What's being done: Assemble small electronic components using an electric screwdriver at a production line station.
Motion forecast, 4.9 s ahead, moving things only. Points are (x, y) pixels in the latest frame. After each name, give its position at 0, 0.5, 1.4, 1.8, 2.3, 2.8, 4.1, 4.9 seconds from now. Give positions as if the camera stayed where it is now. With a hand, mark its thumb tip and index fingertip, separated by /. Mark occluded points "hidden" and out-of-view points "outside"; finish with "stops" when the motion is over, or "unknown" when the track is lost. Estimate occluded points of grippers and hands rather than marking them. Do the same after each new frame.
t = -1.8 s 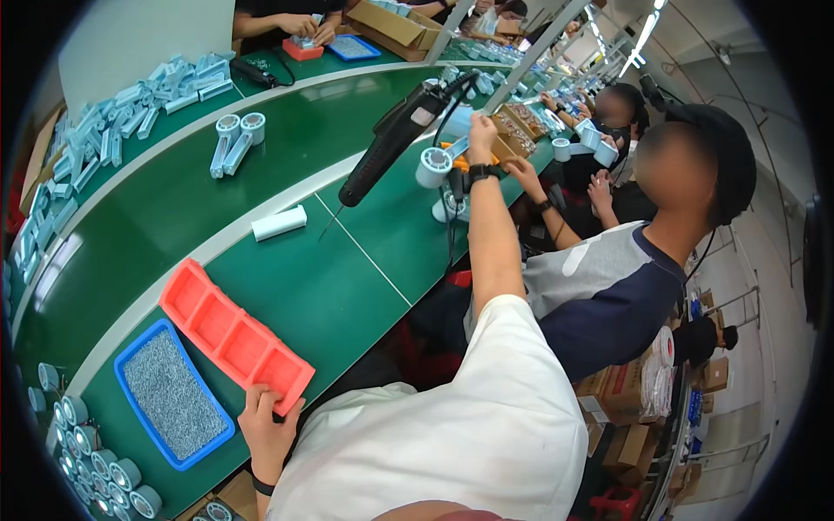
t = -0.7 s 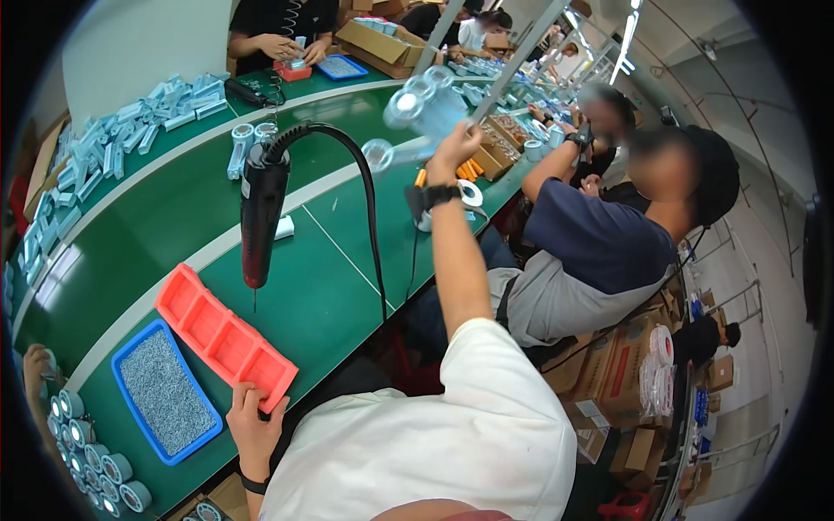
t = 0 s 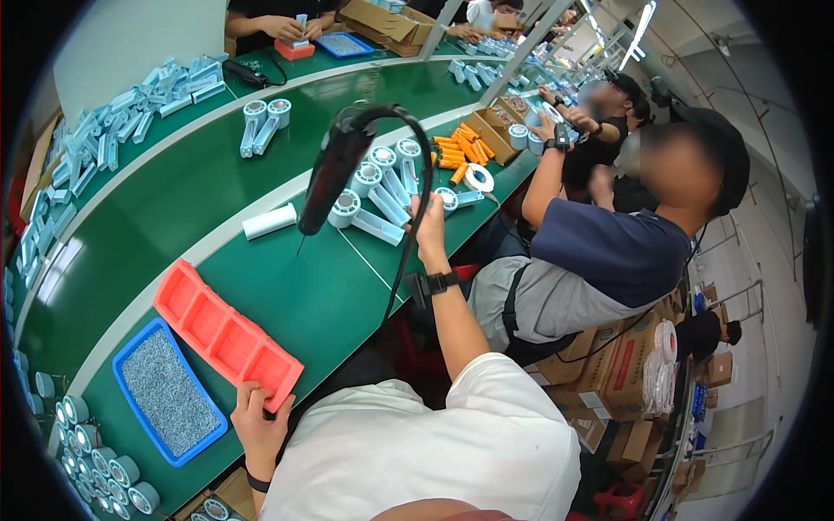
left hand: (289, 402)/(269, 398) (287, 398)/(269, 395) (293, 399)/(271, 396) (334, 373)/(279, 321) (318, 338)/(294, 292) (321, 350)/(311, 312) (462, 486)/(472, 441) unknown
right hand: (416, 197)/(418, 197) (467, 219)/(461, 218) (435, 243)/(424, 240) (341, 216)/(307, 254) (368, 260)/(352, 262) (413, 283)/(428, 261) (337, 365)/(331, 365) (233, 306)/(224, 289)

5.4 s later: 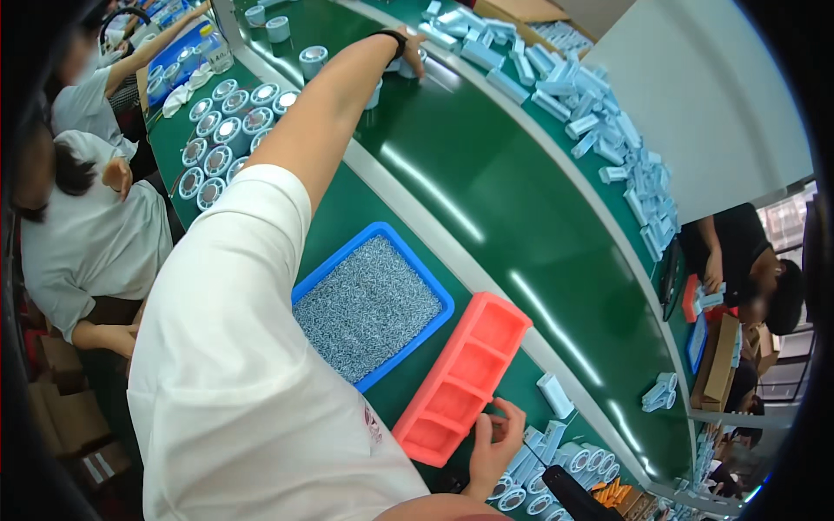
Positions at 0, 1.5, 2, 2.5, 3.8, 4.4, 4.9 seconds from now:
pair of light blue mini fans: (409, 63) (594, 189) (505, 506) outside (619, 480) (617, 486) (620, 467)
left hand: (419, 79)/(425, 42) (630, 215)/(643, 148) outside/(514, 473) (404, 450)/(451, 437) (399, 439)/(435, 412) stops
right hand: (484, 416)/(495, 404) (549, 430)/(593, 397) (446, 509)/(508, 487) outside/(602, 517) (613, 486)/(614, 476) (602, 499)/(612, 482) (612, 473)/(615, 469)

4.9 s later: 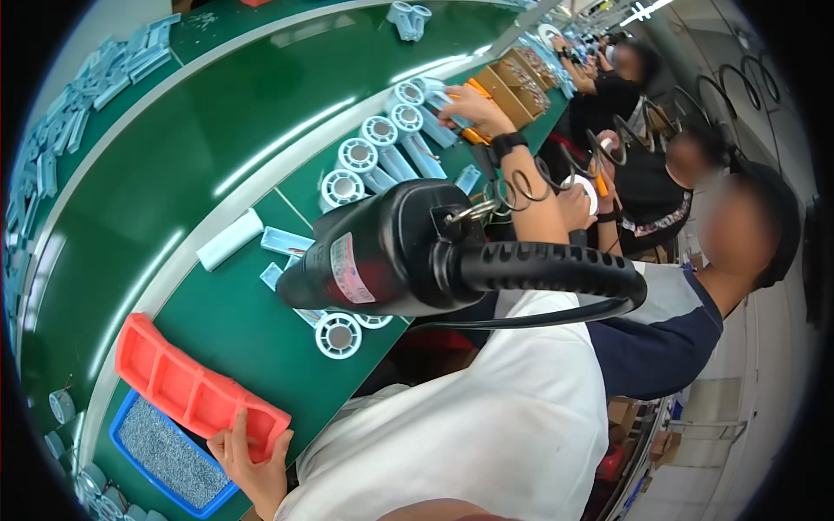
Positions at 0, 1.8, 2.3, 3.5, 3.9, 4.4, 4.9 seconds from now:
left hand: (287, 437)/(244, 410) (238, 456)/(213, 446) (190, 459)/(167, 445) (191, 448)/(185, 449) (198, 452)/(188, 453) (147, 471)/(145, 469) unknown
right hand: (444, 111)/(442, 106) (380, 472)/(379, 473) (264, 395)/(265, 390) (290, 364)/(284, 347) (275, 355)/(276, 357) (277, 376)/(277, 375) (285, 390)/(282, 388)

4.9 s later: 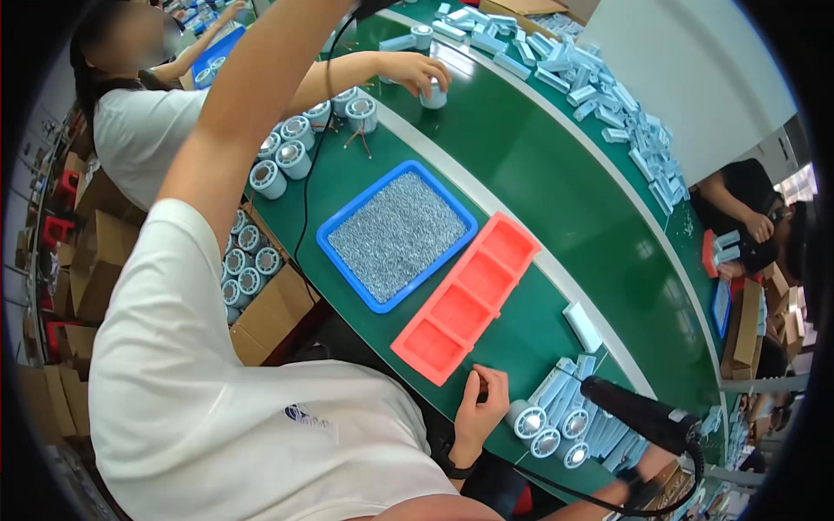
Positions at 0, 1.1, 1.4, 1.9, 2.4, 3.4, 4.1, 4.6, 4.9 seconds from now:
black electric screwdriver: (639, 413) (639, 413) (639, 413) (639, 413) (639, 413) (665, 443) (666, 441) (626, 385) (630, 391)
light blue mini fan body: (409, 40) (544, 72) (450, 354) (523, 243) (524, 251) (516, 281) stops
left hand: outside (527, 70)/(539, 65) (484, 306)/(505, 290) (405, 254)/(425, 229) (403, 238)/(414, 234) (375, 198)/(391, 194) (473, 256)/(477, 267) (496, 274)/(499, 282) (500, 282)/(501, 288)
right hand: (474, 375)/(474, 372) (498, 378)/(531, 367) (446, 334)/(491, 301) (518, 251)/(528, 234) (506, 264)/(512, 262) (663, 467)/(679, 395) unknown

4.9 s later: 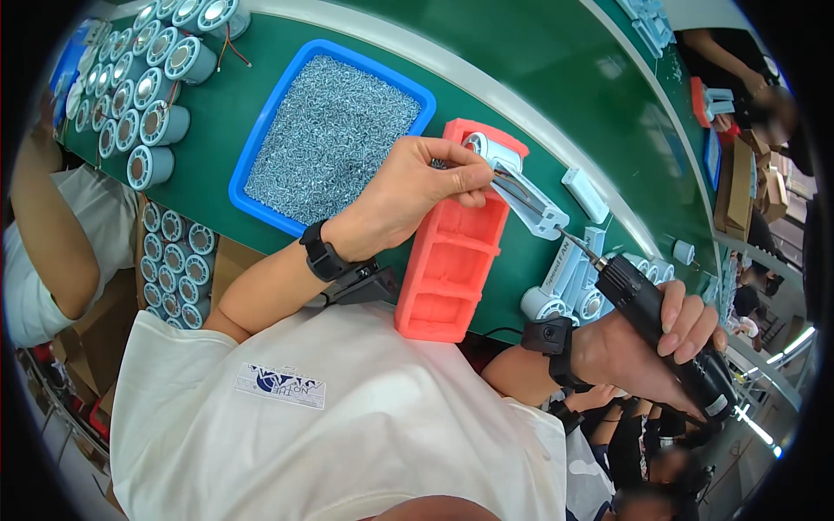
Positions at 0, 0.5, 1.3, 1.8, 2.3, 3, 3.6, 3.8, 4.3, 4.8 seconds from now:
black electric screwdriver: (665, 332) (663, 368) (662, 344) (651, 354) (665, 352) (667, 342) (664, 333) (665, 329) (663, 353) hidden
left hand: (486, 178)/(489, 181) (415, 175)/(437, 199) (474, 159)/(482, 167) (485, 166)/(490, 175) (491, 180)/(497, 189) (439, 172)/(458, 191) (410, 173)/(438, 188) (446, 172)/(468, 187) (472, 165)/(482, 177) (482, 182)/(486, 188)
right hand: (706, 425)/(715, 341) (685, 477)/(717, 378) (683, 461)/(715, 362) (680, 445)/(700, 364) (707, 413)/(711, 356) (710, 433)/(730, 350) (713, 430)/(716, 352) (709, 437)/(713, 347) (711, 420)/(719, 376) unknown

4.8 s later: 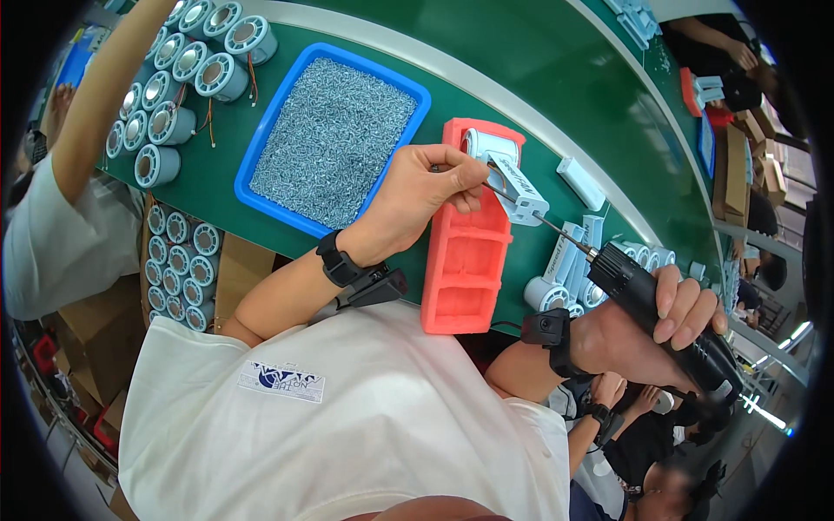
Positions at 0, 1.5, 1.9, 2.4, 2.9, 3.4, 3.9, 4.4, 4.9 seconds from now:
black electric screwdriver: hidden (709, 288) (673, 322) stops
red four-slot jig tray: (470, 229) (470, 229) (453, 251) (452, 244) (434, 241) stops
light blue mini fan body: (503, 175) (503, 175) (508, 170) (680, 314) hidden hidden hidden hidden hidden
light blue mini fan body: hidden hidden hidden hidden outside outside outside (507, 241) (510, 97)
light blue mini fan body: hidden hidden hidden hidden outside outside outside (512, 281) (529, 208)
left hand: (481, 166)/(486, 174) (358, 144)/(360, 130) (434, 299)/(440, 270) (434, 293)/(440, 252) (245, 77)/(247, 55) (345, 264)/(350, 237) (330, 109)/(290, 49) (481, 269)/(492, 180) (480, 143)/(503, 96)

